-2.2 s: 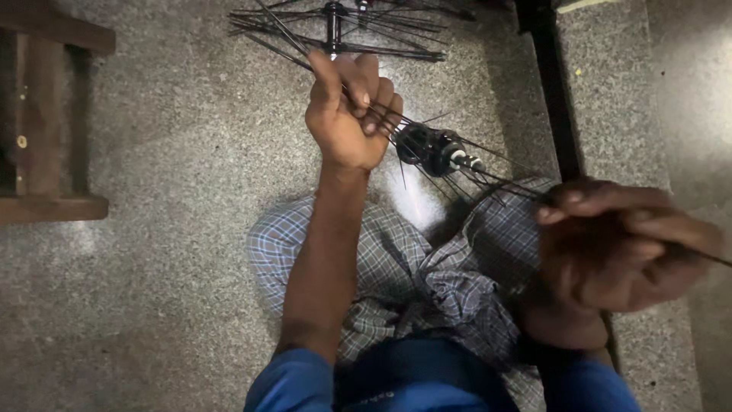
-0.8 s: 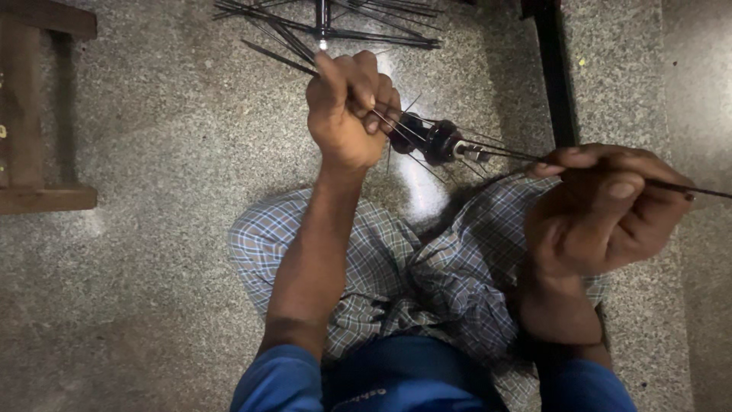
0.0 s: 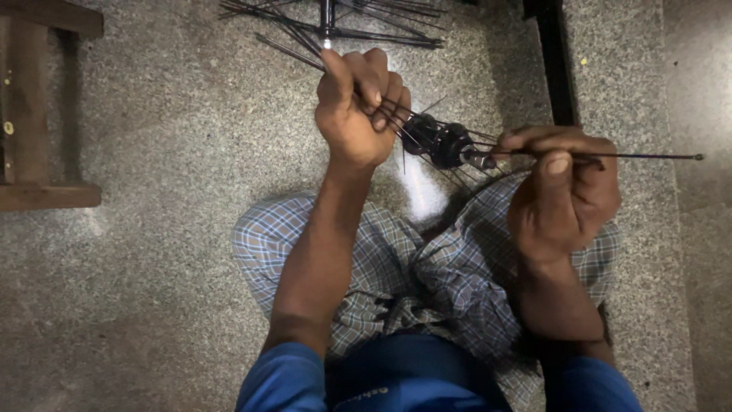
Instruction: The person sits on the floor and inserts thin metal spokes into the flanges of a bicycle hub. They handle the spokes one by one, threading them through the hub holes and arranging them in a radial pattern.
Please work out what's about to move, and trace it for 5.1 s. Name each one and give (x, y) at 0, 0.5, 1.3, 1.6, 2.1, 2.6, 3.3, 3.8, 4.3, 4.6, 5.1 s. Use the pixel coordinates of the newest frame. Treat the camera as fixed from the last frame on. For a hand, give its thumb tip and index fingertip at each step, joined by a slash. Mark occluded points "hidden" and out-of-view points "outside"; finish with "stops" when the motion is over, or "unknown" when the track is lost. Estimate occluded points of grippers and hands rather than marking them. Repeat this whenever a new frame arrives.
black bicycle hub with spokes: (439, 141) (437, 145) (441, 144) (441, 142) (444, 139) (448, 132) (451, 123) (450, 129) (460, 164) (463, 166) (433, 185)
loose thin black metal spokes: (578, 156) (496, 165) (566, 192) (585, 210) (561, 199) (578, 209) (533, 199) hidden hidden hidden hidden
left hand: (319, 57)/(368, 101) (316, 48)/(361, 97) (325, 48)/(368, 95) (322, 44)/(366, 92) (325, 45)/(370, 92) (305, 50)/(368, 94) (297, 51)/(365, 88) (303, 50)/(373, 91) (449, 106)/(451, 129) (517, 125)/(491, 133) (503, 175)/(457, 154)
right hand: (564, 155)/(548, 146) (474, 158)/(473, 148) (584, 205)/(578, 193) (617, 227)/(629, 215) (591, 205)/(583, 193) (607, 235)/(621, 218) (567, 224)/(562, 208) (519, 163)/(517, 144) (469, 108)/(461, 124) (477, 109)/(481, 110) (448, 132)/(451, 121)

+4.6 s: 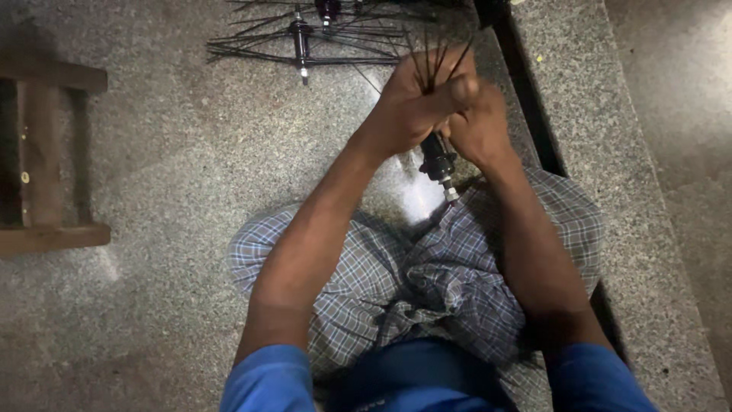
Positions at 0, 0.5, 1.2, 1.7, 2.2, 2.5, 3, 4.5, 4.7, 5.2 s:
black bicycle hub with spokes: (436, 149) (410, 170) (428, 151) (424, 109) (433, 119) (459, 119) (472, 106) (440, 127) (437, 136) (407, 87)
left hand: (466, 88)/(450, 107) (460, 133)/(423, 130) (438, 79)/(443, 91) (423, 38)/(421, 26) (444, 92)/outside (462, 144)/(475, 62) (444, 99)/(449, 73) (449, 137)/(447, 86) (449, 121)/(447, 89) (413, 45)/(399, 56)
right hand: (445, 100)/(450, 101) (422, 125)/(424, 115) (454, 61)/(439, 75) (428, 97)/(427, 51) (419, 96)/(434, 66) (488, 76)/(494, 53) (550, 51)/(532, 25) (443, 82)/(428, 66) (428, 83)/(423, 71) (424, 114)/(440, 106)

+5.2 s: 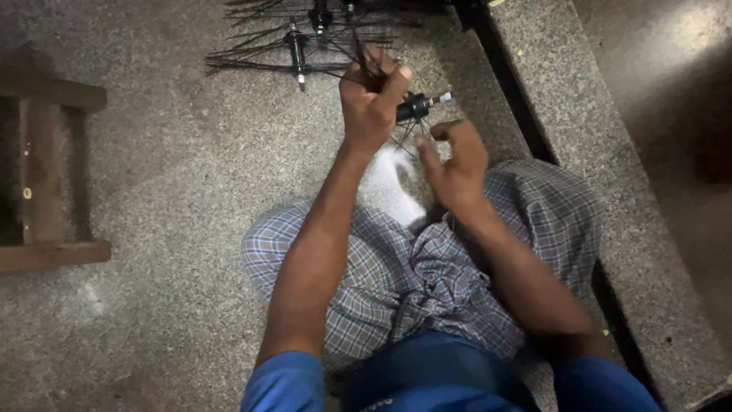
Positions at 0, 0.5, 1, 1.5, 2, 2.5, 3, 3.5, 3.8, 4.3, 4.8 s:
black bicycle hub with spokes: (403, 111) (395, 109) (386, 101) (387, 116) (397, 142) (378, 153) (392, 134) (395, 139) (397, 146) (397, 128) (412, 135)
left hand: (406, 71)/(393, 82) (404, 63)/(398, 72) (395, 62)/(396, 60) (419, 81)/(416, 77) (411, 80)/(414, 81) (379, 86)/(392, 74) (361, 47)/(392, 53) (379, 51)/(410, 36) (374, 52)/(418, 26) (361, 48)/(401, 34) (394, 52)/(430, 44)
right hand: (420, 137)/(436, 128) (411, 126)/(419, 121) (414, 143)/(413, 123) (425, 118)/(416, 97) (471, 113)/(457, 95) (406, 144)/(396, 132) (429, 129)/(429, 125) (451, 81)/(453, 103) (401, 85)/(404, 88) (463, 86)/(439, 84) (459, 64)/(451, 34)

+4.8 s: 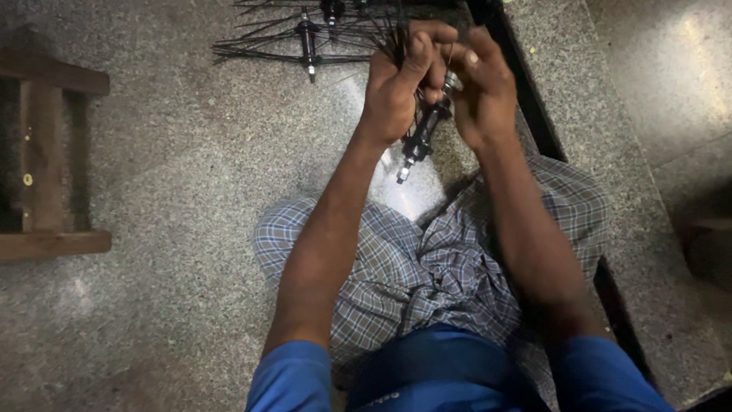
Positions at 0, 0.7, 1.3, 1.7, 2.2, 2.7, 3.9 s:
black bicycle hub with spokes: (427, 128) (423, 133) (428, 137) (397, 117) (411, 107) (389, 122) (394, 107)
left hand: (416, 42)/(450, 37) (422, 48)/(441, 20) (416, 31)/(432, 47) (341, 1)/(348, 19) (396, 52)/(392, 42) (380, 60)/(380, 57) (357, 54)/(356, 42)
right hand: (476, 59)/(468, 30) (433, 86)/(439, 73) (466, 106)/(425, 86) (378, 186)/(372, 151) (418, 170)/(423, 155) (441, 166)/(433, 145) (439, 152)/(446, 138)

